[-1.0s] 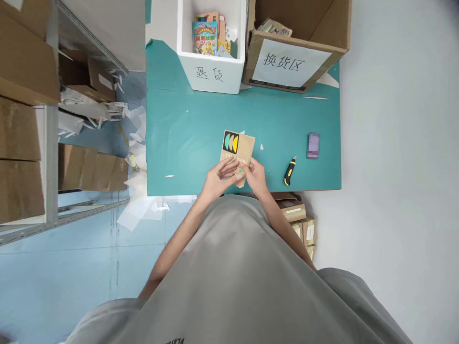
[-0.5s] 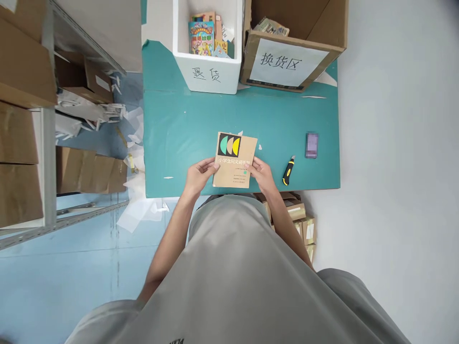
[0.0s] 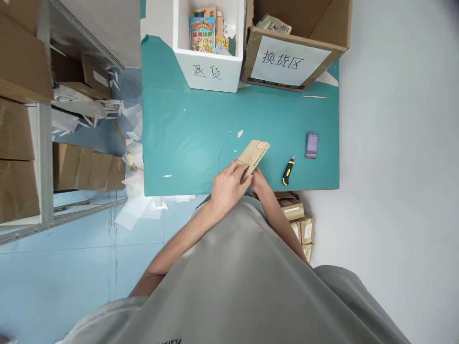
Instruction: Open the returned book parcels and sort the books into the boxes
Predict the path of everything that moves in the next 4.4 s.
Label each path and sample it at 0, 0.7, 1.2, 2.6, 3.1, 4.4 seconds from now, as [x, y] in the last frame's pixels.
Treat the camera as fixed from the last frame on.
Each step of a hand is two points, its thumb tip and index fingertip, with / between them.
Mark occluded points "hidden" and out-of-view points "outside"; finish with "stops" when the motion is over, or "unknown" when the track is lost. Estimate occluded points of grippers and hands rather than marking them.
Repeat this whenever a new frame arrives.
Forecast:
tan book with colored half-circles: [252, 158] [223, 158] [210, 161] [232, 170] [230, 161] [293, 10]
left hand: [247, 177]/[250, 167] [219, 157]/[218, 152] [216, 163]/[214, 160] [214, 165]/[218, 167] [221, 168]/[218, 161] [244, 174]/[240, 171]
right hand: [241, 163]/[237, 165] [230, 165]/[230, 152] [220, 178]/[216, 171] [249, 164]/[244, 169] [241, 164]/[240, 159] [268, 164]/[266, 162]

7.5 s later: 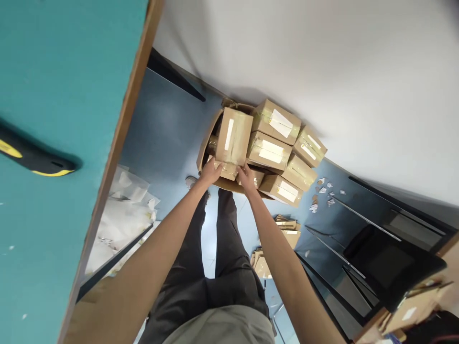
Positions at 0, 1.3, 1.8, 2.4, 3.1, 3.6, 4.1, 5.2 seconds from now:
taped cardboard parcel with narrow label: [234, 138] [2, 253] stops
taped cardboard parcel with white label: [270, 152] [270, 152] [266, 152] [252, 153] outside outside outside outside
left hand: [224, 166]/[220, 159] [184, 244]/[183, 222] [260, 165]/[253, 150] [243, 172]/[235, 153] unknown
right hand: [237, 167]/[236, 162] [225, 230]/[231, 212] unknown

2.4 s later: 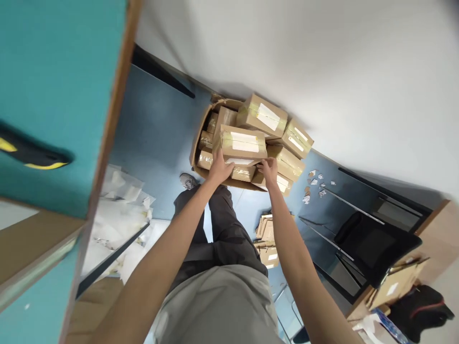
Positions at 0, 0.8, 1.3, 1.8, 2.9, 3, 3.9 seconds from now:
taped cardboard parcel with white label: [242, 146] outside outside outside stops
taped cardboard parcel with white label: [263, 116] [263, 116] [263, 116] [263, 116] [265, 119] [263, 122] [63, 279]

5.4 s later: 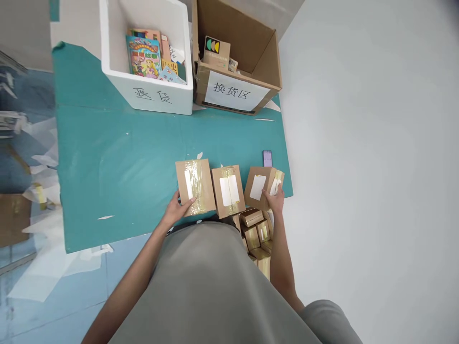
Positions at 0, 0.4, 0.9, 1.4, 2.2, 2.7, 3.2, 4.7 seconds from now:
taped cardboard parcel with narrow label: [195, 186] [180, 187] [170, 187] [170, 138] [172, 136] [185, 194] [175, 191] [196, 195]
taped cardboard parcel with white label: [229, 190] [229, 190] [208, 190] [203, 139] [204, 127] stops
taped cardboard parcel with white label: hidden [244, 183] [232, 178] [230, 136] [232, 128] stops
left hand: [195, 198]/[186, 188] [175, 200]/[169, 191] [192, 217]/[184, 192] [191, 165]/[182, 141] [191, 168]/[185, 145] [175, 235]/[189, 212] unknown

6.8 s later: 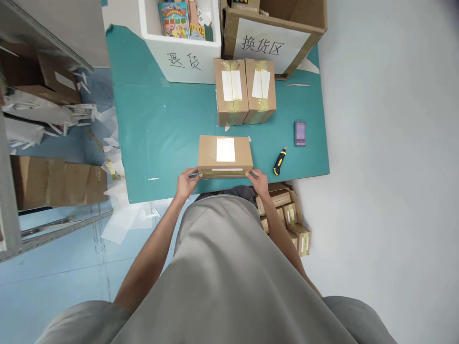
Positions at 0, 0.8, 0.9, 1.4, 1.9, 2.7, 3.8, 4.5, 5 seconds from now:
taped cardboard parcel with narrow label: [225, 157] [224, 165] [228, 166] [243, 168] [225, 168] [198, 168] [220, 161] stops
left hand: [202, 175]/[202, 170] [199, 168]/[194, 162] [202, 169]/[199, 163] [249, 191]/[255, 178] [202, 176]/[200, 169] [168, 173]/[170, 172] [194, 180]/[195, 177] [199, 147]/[188, 134] [224, 110]/[221, 104]
right hand: [247, 173]/[245, 172] [249, 168]/[247, 169] [253, 168]/[251, 169] [271, 167]/[267, 169] [251, 169]/[249, 169] [188, 181]/[184, 177] [243, 181]/[241, 182] [250, 147]/[251, 148] [263, 108]/[272, 107]

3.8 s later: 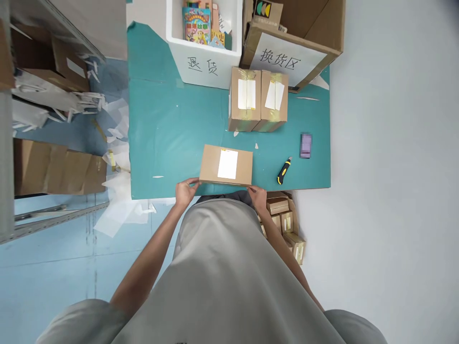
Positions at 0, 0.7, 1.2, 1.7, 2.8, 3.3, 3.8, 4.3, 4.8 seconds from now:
taped cardboard parcel with white label: [245, 98] [245, 98] [246, 98] [256, 95] stops
taped cardboard parcel with white label: [273, 100] [273, 100] [274, 102] [285, 97] stops
black and yellow utility knife: [284, 171] [284, 171] [284, 171] [284, 171] [236, 169] [223, 167] [222, 167] [216, 166] [233, 164]
left hand: [200, 182]/[201, 180] [210, 151]/[199, 138] [236, 117]/[233, 111] [240, 123]/[233, 114] [215, 173]/[210, 156] stops
right hand: [248, 188]/[245, 189] [258, 156]/[259, 156] [274, 119]/[282, 118] [285, 139]/[298, 136] [237, 172]/[236, 167] [224, 170]/[221, 164] [224, 171]/[221, 164] [223, 167]/[221, 167] [237, 168]/[235, 161]

